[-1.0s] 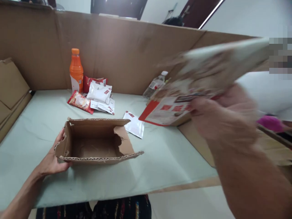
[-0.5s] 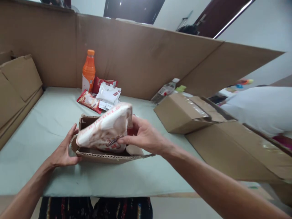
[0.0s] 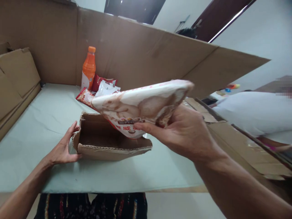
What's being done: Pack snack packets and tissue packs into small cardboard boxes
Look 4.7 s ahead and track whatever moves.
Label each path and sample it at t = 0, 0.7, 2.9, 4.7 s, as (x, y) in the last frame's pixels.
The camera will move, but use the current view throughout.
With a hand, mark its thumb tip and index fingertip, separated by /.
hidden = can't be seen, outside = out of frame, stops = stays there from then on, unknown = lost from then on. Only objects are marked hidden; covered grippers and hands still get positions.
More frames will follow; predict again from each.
small taped cardboard box: (109, 139) (107, 138) (112, 139) (108, 147)
beige and red snack packet: (139, 108) (102, 142) (140, 155) (120, 144)
white pouch with maroon squares: (142, 124) (142, 124) (200, 114) (101, 146)
white pouch with maroon squares: (108, 89) (108, 89) (108, 89) (104, 97)
left hand: (81, 153)/(76, 122) (82, 155)/(76, 122) (93, 157)/(97, 162) (85, 161)/(96, 155)
right hand: (131, 123)/(146, 122) (116, 145)/(115, 145) (189, 133)/(181, 129) (108, 100)/(110, 93)

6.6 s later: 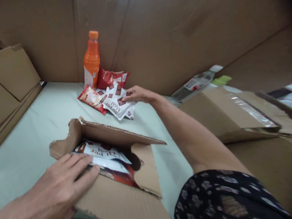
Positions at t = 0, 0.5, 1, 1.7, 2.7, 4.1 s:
small taped cardboard box: (114, 173) (111, 184) (109, 202) (112, 179) hidden outside
beige and red snack packet: (121, 176) (134, 208) hidden hidden hidden hidden
white pouch with maroon squares: (106, 164) (106, 165) (102, 178) hidden hidden hidden
white pouch with maroon squares: (117, 103) (118, 148) (98, 147) hidden hidden hidden
small cardboard box with torn flaps: (16, 74) (16, 74) (16, 74) (16, 74) hidden outside
left hand: (71, 192)/(98, 170) (72, 182)/(95, 169) (70, 186)/(90, 181) (75, 152)/(74, 129) (162, 178)/(170, 142) outside
right hand: (119, 101)/(122, 101) (161, 167)/(139, 177) (114, 156)/(104, 152) (145, 160)/(124, 143) outside/(242, 189) (116, 197)/(110, 180)

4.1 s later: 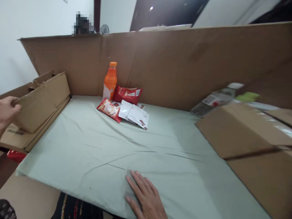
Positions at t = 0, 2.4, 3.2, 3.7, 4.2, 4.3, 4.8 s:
small cardboard box with torn flaps: (36, 106) hidden (121, 143) (118, 141) (122, 145) stops
large red snack packet: (127, 95) (173, 58) (112, 143) (114, 144) stops
small red and cream snack packet: (109, 109) (109, 109) (109, 109) (109, 109) (109, 109) (109, 109) (108, 101)
right hand: (130, 194)/(125, 176) (156, 85)/(158, 83) (129, 144)/(128, 152) unknown

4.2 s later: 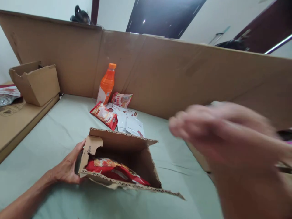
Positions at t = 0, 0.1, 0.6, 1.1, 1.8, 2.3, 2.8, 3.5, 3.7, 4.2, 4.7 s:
small cardboard box with torn flaps: (120, 163) (120, 164) (120, 163) (115, 166) (120, 159) (115, 156) (114, 157) (118, 162) (119, 165) (121, 160) (121, 160)
small red and cream snack packet: (104, 116) (104, 116) (103, 106) (138, 147) (107, 151) (102, 155) (121, 154) (121, 154) (121, 154) hidden hidden
left hand: (86, 179)/(86, 138) (86, 179)/(86, 139) (87, 179)/(87, 139) (89, 177)/(87, 137) (89, 180)/(88, 138) (89, 177)/(89, 137) (87, 177)/(88, 138) (92, 168)/(82, 122) (95, 148)/(83, 118) (96, 141)/(89, 127) (92, 139)/(92, 129)
right hand: (162, 118)/(142, 116) (123, 107)/(118, 105) (107, 112)/(108, 108) (144, 163)/(147, 163) (118, 160)/(115, 158) (109, 167)/(96, 170) (173, 180)/(147, 165) (159, 151)/(151, 125) (155, 156)/(138, 138) (147, 170)/(141, 144) (131, 186)/(129, 152)

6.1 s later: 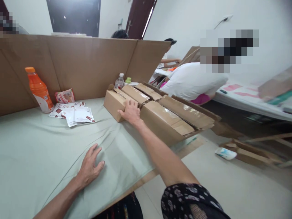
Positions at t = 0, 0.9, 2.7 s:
small cardboard box with ragged edges: outside outside (65, 149)
left hand: (101, 162)/(102, 149) (16, 174)/(18, 160) (55, 176)/(34, 140)
right hand: (120, 110)/(126, 101) (59, 173)/(53, 164) (89, 133)/(86, 136)

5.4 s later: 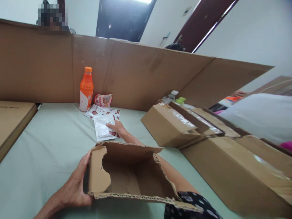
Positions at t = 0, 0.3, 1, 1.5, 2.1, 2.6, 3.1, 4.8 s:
small cardboard box with ragged edges: (130, 173) (130, 173) (128, 169) (128, 172) (123, 171) (127, 176) (131, 177) (134, 179)
bunch of white pouches: (105, 127) (107, 129) (127, 131) (138, 126) (143, 138) (234, 126) (129, 160) (118, 181)
left hand: (95, 197)/(90, 151) (94, 196)/(90, 152) (97, 191)/(89, 148) (97, 194)/(90, 147) (98, 194)/(89, 145) (98, 196)/(90, 146) (99, 198)/(90, 147) (84, 209)/(79, 163)
right hand: (105, 120)/(107, 122) (109, 125)/(113, 121) (133, 137)/(131, 129) (143, 134)/(147, 135) (146, 145)/(146, 143) (223, 147)/(214, 138) (147, 172)/(149, 171) (103, 116)/(106, 109)

